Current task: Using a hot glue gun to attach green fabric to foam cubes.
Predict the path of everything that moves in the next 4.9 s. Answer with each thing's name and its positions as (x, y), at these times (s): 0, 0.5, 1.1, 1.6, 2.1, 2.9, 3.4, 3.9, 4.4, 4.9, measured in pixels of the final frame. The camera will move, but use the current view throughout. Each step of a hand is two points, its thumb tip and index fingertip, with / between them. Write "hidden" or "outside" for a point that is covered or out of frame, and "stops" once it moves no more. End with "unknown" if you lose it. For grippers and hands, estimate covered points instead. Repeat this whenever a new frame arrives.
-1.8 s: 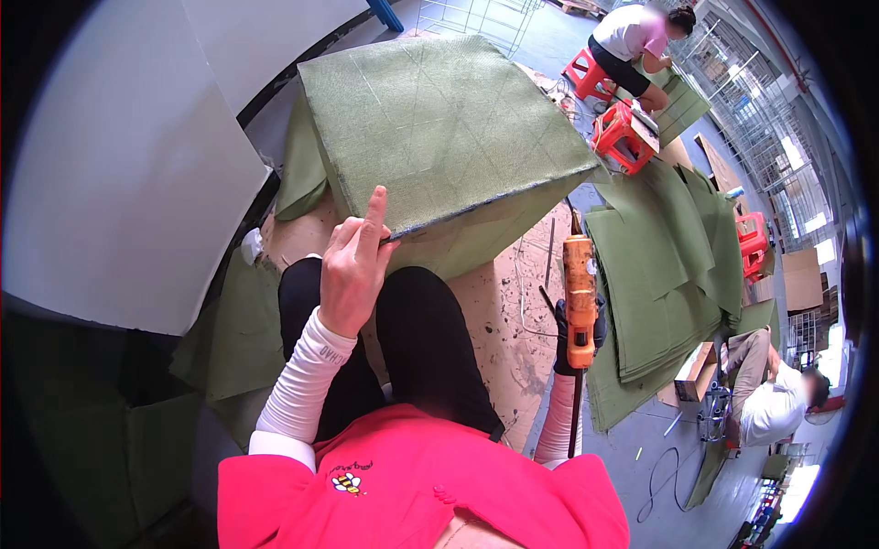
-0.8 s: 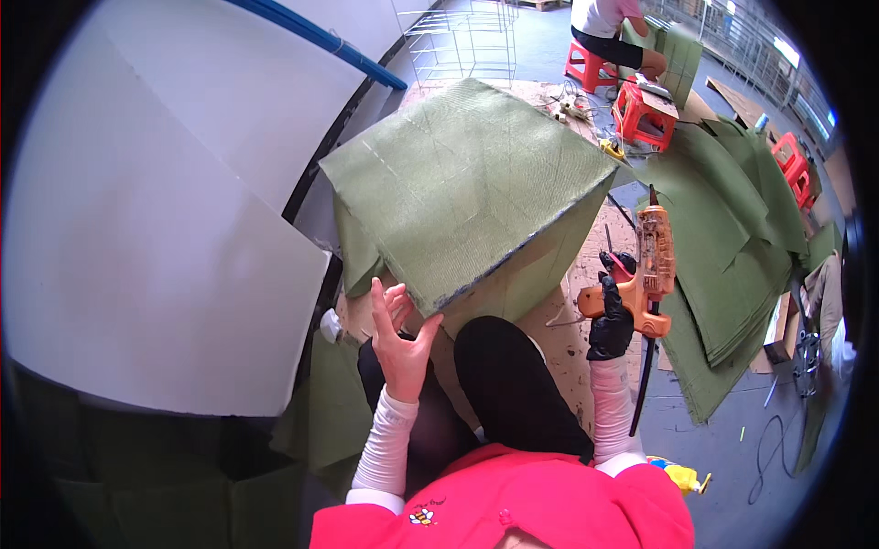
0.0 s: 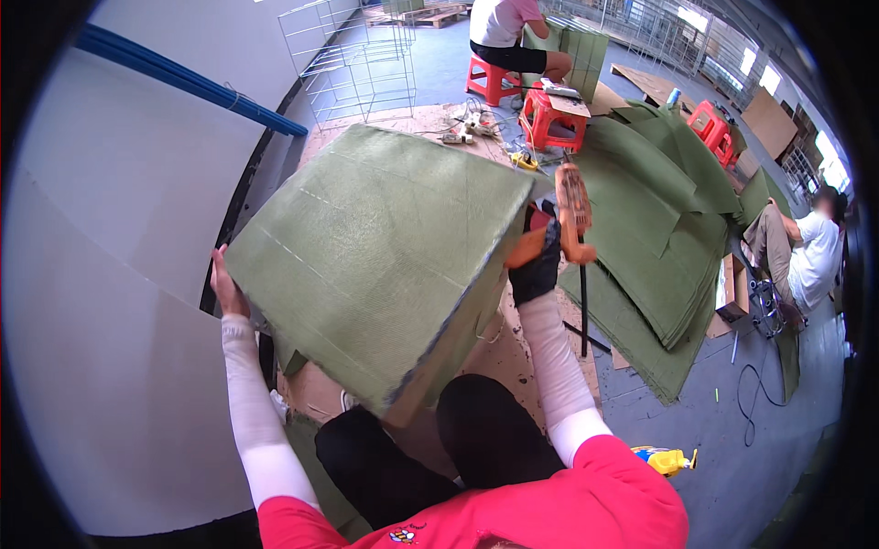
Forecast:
green fabric-covered cube: (378, 268) (387, 233) (396, 231) (376, 257) (433, 338) (372, 282) (378, 258) (392, 278) (393, 277) (384, 261)
orange hot glue gun: (569, 213) (594, 216) (617, 309) (631, 295) (619, 276) (508, 228) (556, 212) (620, 287) (579, 345) (579, 341)
left hand: (211, 251)/(227, 244) (317, 292)/(291, 240) (489, 297)/(499, 243) (311, 308)/(306, 257) (360, 452)/(363, 428) (274, 403)/(282, 383) (309, 378)/(314, 363) (317, 391)/(282, 385) (460, 315)/(423, 253) (505, 282)/(473, 220)
right hand: (552, 226)/(542, 233) (580, 221)/(578, 241) (605, 320)/(605, 308) (609, 318)/(612, 305) (598, 286)/(600, 277) (489, 270)/(489, 266) (538, 227)/(533, 242) (597, 312)/(599, 297) (565, 376)/(570, 344) (562, 378)/(573, 345)

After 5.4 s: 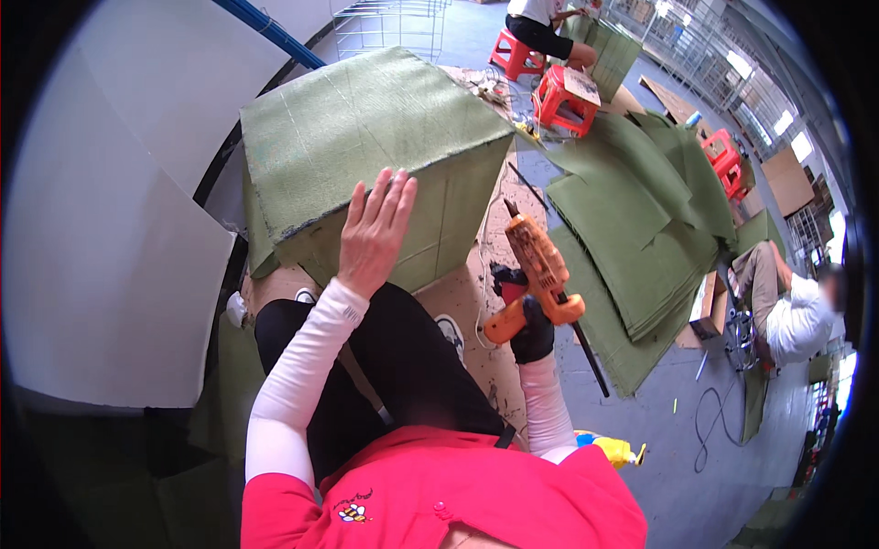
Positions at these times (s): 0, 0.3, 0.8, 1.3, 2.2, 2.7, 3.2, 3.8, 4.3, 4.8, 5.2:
green fabric-covered cube: (378, 165) (380, 165) (413, 191) (410, 195) stops
orange hot glue gun: (538, 268) (522, 262) (477, 235) (460, 220) (466, 217) (472, 218) stops
left hand: (401, 225)/(410, 181) (443, 174)/(470, 145) (437, 160)/(450, 126) (438, 154)/(447, 124) stops
right hand: (514, 307)/(533, 275) (500, 296)/(504, 267) (464, 267)/(463, 256) (443, 258)/(443, 243) (444, 258)/(449, 241) (451, 260)/(464, 235) (450, 264)/(462, 237) (452, 254)/(462, 231) (456, 254)/(464, 233) (465, 253)/(464, 238) (460, 250)/(458, 238)

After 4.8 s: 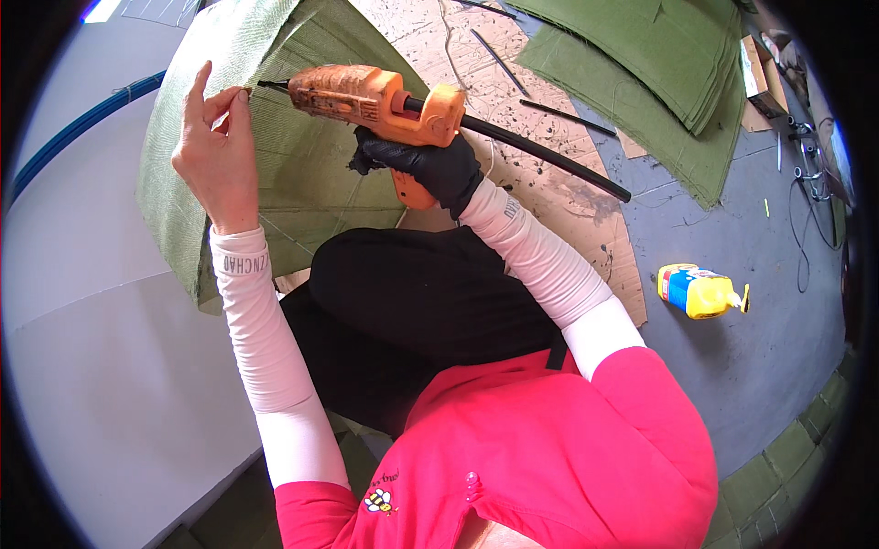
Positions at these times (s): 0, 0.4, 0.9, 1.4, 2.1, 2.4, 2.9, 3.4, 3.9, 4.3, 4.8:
green fabric-covered cube: (277, 148) (276, 149) (278, 148) (280, 148) (231, 132) (224, 136) (220, 139) (216, 142) (204, 146) (208, 158) (195, 161)
orange hot glue gun: (371, 103) (369, 103) (394, 110) (431, 107) (334, 47) (334, 43) (331, 48) (397, 5) (435, 26) (410, 49) (380, 31)
left hand: (240, 94)/(213, 64) (242, 93)/(214, 65) (257, 93)/(228, 65) (262, 99)/(221, 68) (269, 110)/(221, 74) (259, 103)/(214, 68) (263, 106)/(212, 69) (266, 103)/(210, 69) (272, 101)/(208, 69) (268, 103)/(209, 68) (239, 150)/(210, 80)
right hand: (374, 156)/(369, 134) (368, 156)/(368, 136) (401, 158)/(391, 139) (430, 162)/(427, 125) (351, 89)/(335, 80) (342, 92)/(335, 76) (343, 106)/(331, 77) (345, 69)/(347, 51) (402, 82)/(408, 49) (441, 70)/(412, 62) (410, 36)/(380, 29)

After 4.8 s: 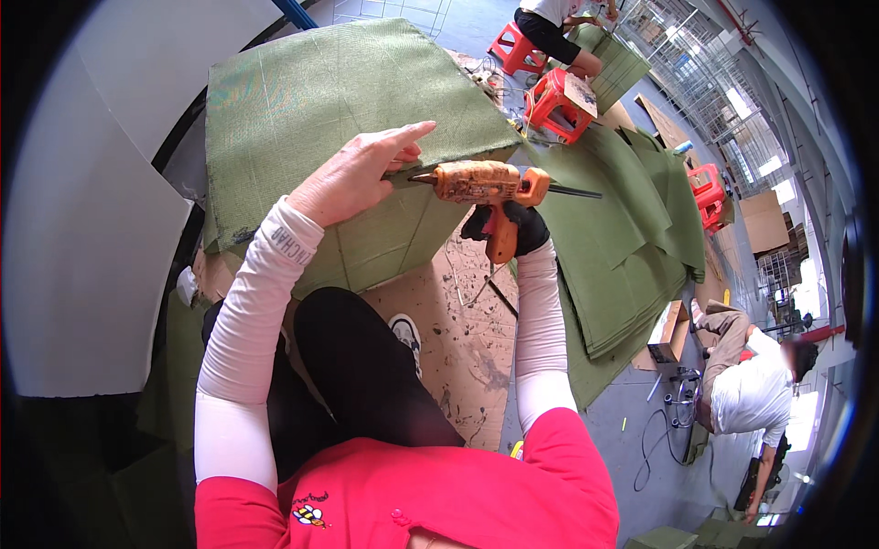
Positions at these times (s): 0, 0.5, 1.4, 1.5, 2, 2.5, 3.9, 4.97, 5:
green fabric-covered cube: (350, 144) (349, 147) (347, 149) (349, 150) (350, 151) (353, 147) (365, 153) (379, 164) (380, 161)
orange hot glue gun: (490, 188) (492, 187) (496, 199) (487, 188) (487, 202) (512, 260) (497, 230) (498, 269) (498, 270)
left hand: (385, 179)/(433, 122) (377, 182)/(433, 122) (373, 182)/(430, 125) (373, 182)/(430, 126) (373, 182)/(430, 126) (419, 186)/(447, 148) (417, 169)/(437, 121) (429, 165)/(445, 161) (428, 164)/(447, 161)
right hand: (505, 210)/(488, 184) (507, 210)/(487, 190) (510, 214)/(494, 192) (501, 210)/(490, 193) (499, 223)/(491, 202) (518, 267)/(503, 271) (513, 254)/(480, 241) (519, 290)/(485, 279) (518, 292)/(485, 277)

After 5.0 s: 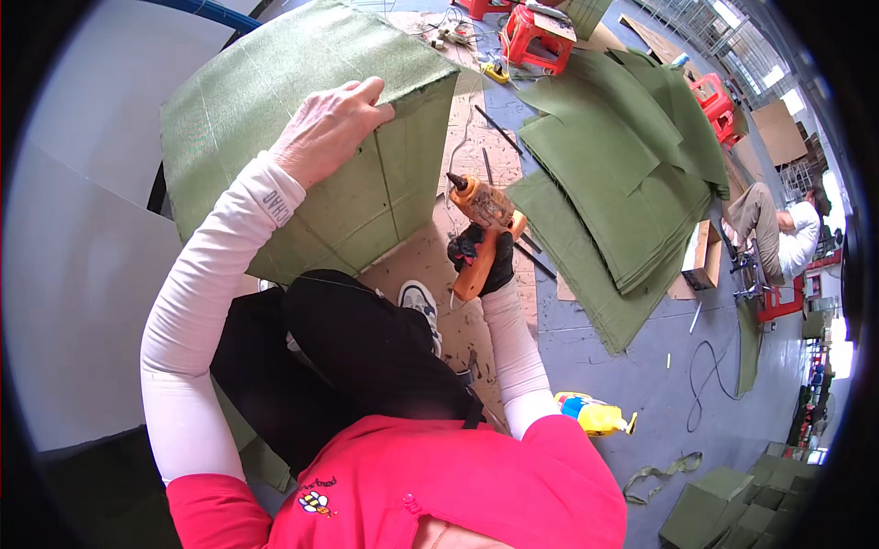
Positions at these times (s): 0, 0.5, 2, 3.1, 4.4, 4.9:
green fabric-covered cube: (310, 137) (323, 136) (412, 127) (311, 137) (293, 150) (301, 147)
orange hot glue gun: (485, 214) (490, 230) (486, 185) (502, 252) (472, 250) (479, 259)
left hand: (359, 125)/(379, 115) (357, 114)/(380, 110) (454, 78)/(462, 75) (363, 129)/(365, 83) (370, 161)/(398, 122) (383, 134)/(422, 107)
right hand: (510, 233)/(474, 225) (513, 251)/(480, 236) (502, 208)/(480, 187) (519, 277)/(488, 264) (451, 287)/(449, 263) (464, 290)/(462, 266)

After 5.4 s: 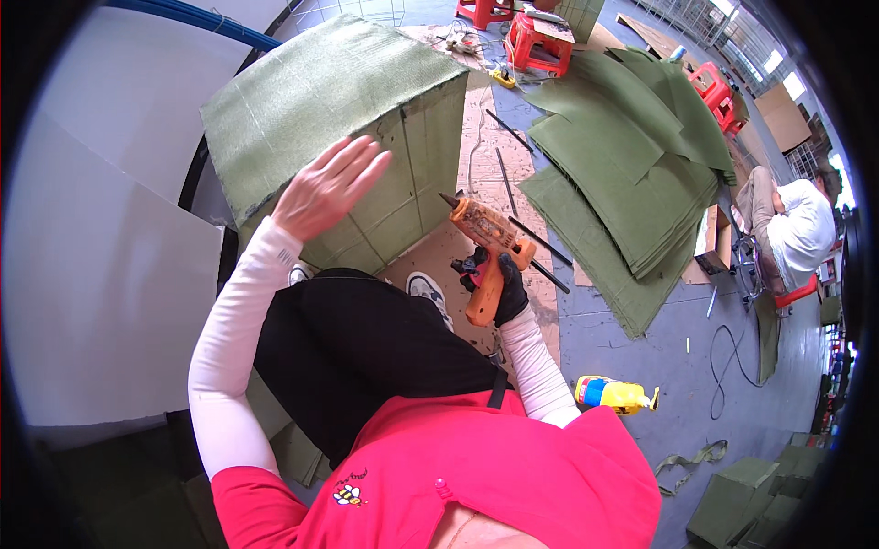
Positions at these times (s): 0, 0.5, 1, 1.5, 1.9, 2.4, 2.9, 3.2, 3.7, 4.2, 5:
green fabric-covered cube: (341, 140) (324, 147) (327, 151) (337, 176) (335, 205) (335, 228) (336, 241) stops
orange hot glue gun: (492, 237) (407, 222) (400, 209) (393, 210) (391, 210) (398, 197) (396, 193) (396, 194) (395, 197) stops
left hand: (358, 179)/(382, 153) (291, 216)/(291, 183) (308, 199)/(318, 174) (302, 183)/(304, 158) (301, 175)/(299, 146) (300, 167)/(297, 142) stops
right hand: (507, 254)/(482, 244) (419, 241)/(404, 229) (407, 231)/(401, 214) (390, 244)/(391, 222) (384, 242)/(382, 227) (388, 233)/(391, 218) (387, 230)/(392, 212) (388, 228)/(394, 213) (388, 232)/(393, 211) (389, 234)/(395, 215) (386, 234)/(387, 220)

